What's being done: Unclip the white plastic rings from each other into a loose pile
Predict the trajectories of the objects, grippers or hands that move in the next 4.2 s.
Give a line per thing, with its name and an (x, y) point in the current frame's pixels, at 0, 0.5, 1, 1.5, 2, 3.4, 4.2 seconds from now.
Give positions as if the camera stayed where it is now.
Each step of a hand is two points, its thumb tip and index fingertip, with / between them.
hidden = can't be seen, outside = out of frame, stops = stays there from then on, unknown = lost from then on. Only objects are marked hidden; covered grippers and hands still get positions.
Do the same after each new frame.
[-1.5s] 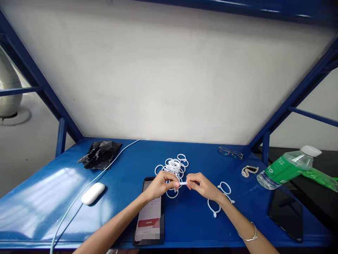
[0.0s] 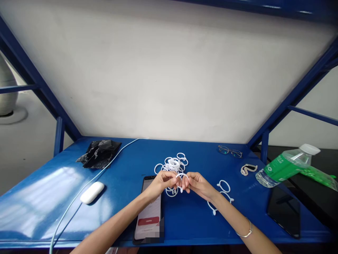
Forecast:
white plastic ring: (224, 186) (224, 186) (224, 186) (226, 186) (196, 175) (183, 183) (181, 179)
left hand: (179, 179)/(178, 187) (182, 184)/(180, 195) (181, 182)/(180, 187) (178, 184)/(176, 184) (179, 183)/(177, 183) (181, 182)/(182, 189) (181, 184)/(179, 187)
right hand: (189, 178)/(187, 186) (188, 186)/(189, 195) (186, 178)/(183, 176) (217, 184)/(224, 186) (196, 174)/(195, 176) (189, 183)/(187, 193) (187, 179)/(183, 178)

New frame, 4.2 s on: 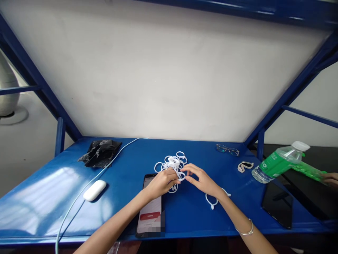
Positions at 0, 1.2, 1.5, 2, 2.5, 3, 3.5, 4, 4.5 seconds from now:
white plastic ring: (212, 199) (200, 177) (179, 177) (179, 175) (179, 177) hidden hidden hidden hidden
white plastic ring: (223, 194) (223, 194) (223, 194) (223, 194) (223, 194) (223, 194) (199, 168) (192, 167) (180, 176)
left hand: (181, 181)/(179, 184) (179, 178)/(181, 176) (181, 177)/(181, 171) (178, 172)/(180, 179) (181, 175)/(179, 182) (178, 177)/(178, 178) (176, 173)/(179, 172) (176, 172)/(179, 168) (179, 176)/(179, 184)
right hand: (187, 176)/(183, 175) (202, 171)/(202, 175) (186, 166)/(187, 171) (186, 174)/(182, 183) (182, 172)/(186, 182) (191, 172)/(196, 171) (196, 170)/(199, 172) (193, 168)/(194, 172) (187, 174)/(185, 178)

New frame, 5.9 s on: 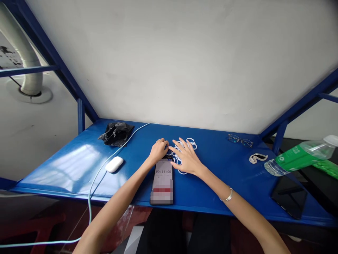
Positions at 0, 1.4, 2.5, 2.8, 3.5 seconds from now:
pile of white plastic rings: (183, 152) (219, 157) stops
white plastic ring: (169, 151) (176, 152) (184, 153) (184, 151) (183, 146)
left hand: (167, 146)/(168, 146) (175, 147)/(175, 149) (162, 143)/(170, 149) (166, 149)/(173, 155) (182, 143)/(182, 149)
right hand: (172, 162)/(170, 148) (197, 146)/(196, 144) (190, 152)/(189, 153) (189, 152)/(188, 152) (188, 145)/(187, 146)

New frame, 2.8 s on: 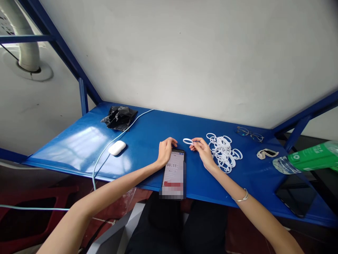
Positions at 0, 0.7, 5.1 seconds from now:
left hand: (169, 137)/(177, 143) (186, 132)/(186, 138) unknown

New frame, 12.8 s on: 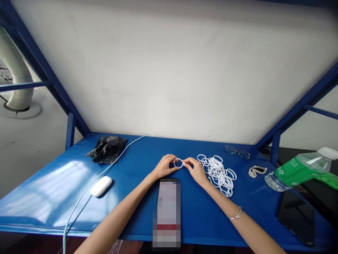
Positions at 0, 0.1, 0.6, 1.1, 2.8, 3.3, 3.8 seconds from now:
left hand: (180, 167)/(178, 163) (181, 168)/(178, 162) (182, 171)/(181, 157) (182, 170)/(182, 158) (196, 188)/(202, 185) unknown

